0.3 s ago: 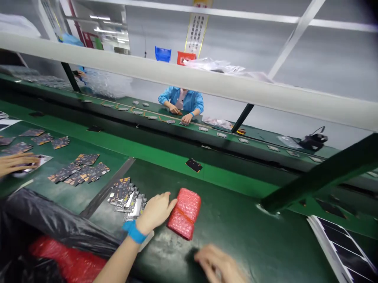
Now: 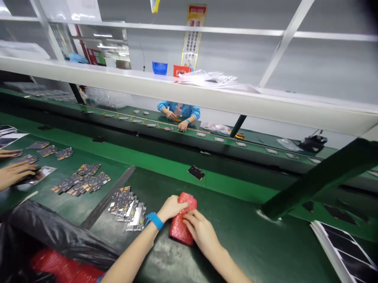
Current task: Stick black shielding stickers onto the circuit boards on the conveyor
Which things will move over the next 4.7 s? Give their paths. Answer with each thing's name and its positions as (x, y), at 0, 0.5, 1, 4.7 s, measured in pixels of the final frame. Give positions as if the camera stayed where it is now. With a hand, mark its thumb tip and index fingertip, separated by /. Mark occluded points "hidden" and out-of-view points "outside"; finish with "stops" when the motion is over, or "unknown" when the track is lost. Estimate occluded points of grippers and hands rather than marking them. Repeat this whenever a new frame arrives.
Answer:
red bubble-wrap package: (183, 219) (179, 204) (180, 186) hidden
rubber band: (182, 219) (176, 228) hidden outside
left hand: (190, 202)/(185, 205) (179, 186)/(179, 188) (172, 175)/(175, 175) outside
right hand: (185, 217)/(181, 218) (183, 228)/(181, 229) (169, 252)/(170, 253) unknown

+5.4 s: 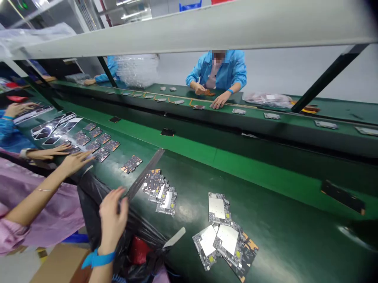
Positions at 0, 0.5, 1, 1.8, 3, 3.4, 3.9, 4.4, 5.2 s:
circuit board: (219, 208) (217, 206) (226, 205) (247, 197) (252, 199) stops
circuit board: (228, 242) (228, 242) (228, 242) (228, 242) (247, 220) (250, 221) stops
circuit board: (244, 256) (244, 256) (244, 256) (244, 256) (244, 256) outside (282, 255) (300, 242) (283, 238)
circuit board: hidden (193, 194) (200, 187) (218, 182) (222, 182) stops
circuit board: hidden hidden hidden hidden hidden (206, 221) (191, 208) (190, 185) (196, 190)
left hand: (124, 200)/(122, 189) (203, 219)/(204, 199) (207, 190)/(207, 185) (210, 189)/(228, 190) (225, 219)/(226, 207) (211, 233)/(213, 206) (184, 199)/(183, 200) (187, 183)/(189, 177) (199, 207)/(199, 193)

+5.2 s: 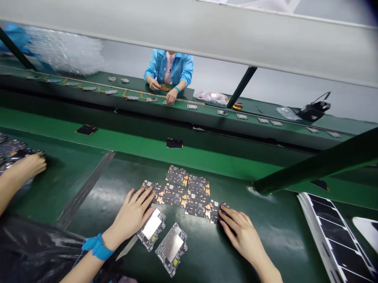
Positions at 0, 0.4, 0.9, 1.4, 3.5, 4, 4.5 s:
circuit board: (172, 248) (172, 250) (191, 258) hidden (225, 193) stops
circuit board: (152, 228) (152, 230) (149, 182) (152, 170) (152, 174) stops
sheet of black stickers: (335, 238) (335, 238) (335, 238) (335, 238) (359, 234) (359, 232) (358, 229)
left hand: (154, 208)/(155, 193) (150, 245)/(157, 228) (141, 177)/(149, 172) (175, 192)/(182, 179) unknown
right hand: (223, 223)/(217, 215) (171, 277)/(167, 253) (182, 279)/(177, 274) unknown

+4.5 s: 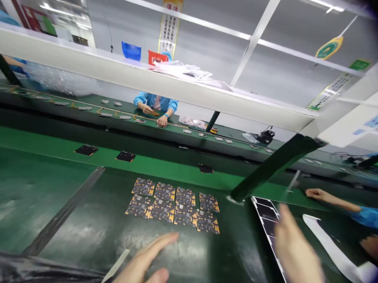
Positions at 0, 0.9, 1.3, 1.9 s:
sheet of black stickers: (287, 208) (187, 202) (186, 208) (180, 164)
black shielding sticker: hidden (175, 217) (173, 204) (171, 176)
left hand: (164, 275)/(171, 242) (172, 215)/(167, 227) (163, 219)/(164, 221) (172, 206)/(173, 181)
right hand: (275, 222)/(279, 204) (176, 208)/(167, 205) (172, 198)/(169, 209) (185, 187)/(175, 182)

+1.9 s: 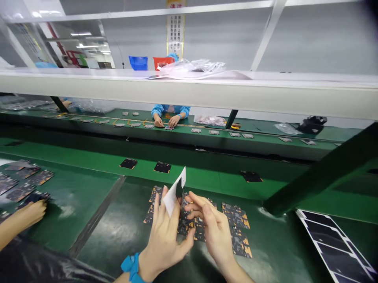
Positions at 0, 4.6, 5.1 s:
sheet of black stickers: (175, 197) (182, 203) (180, 203)
left hand: (187, 223)/(184, 197) (174, 198)/(185, 191) (173, 195)/(184, 187)

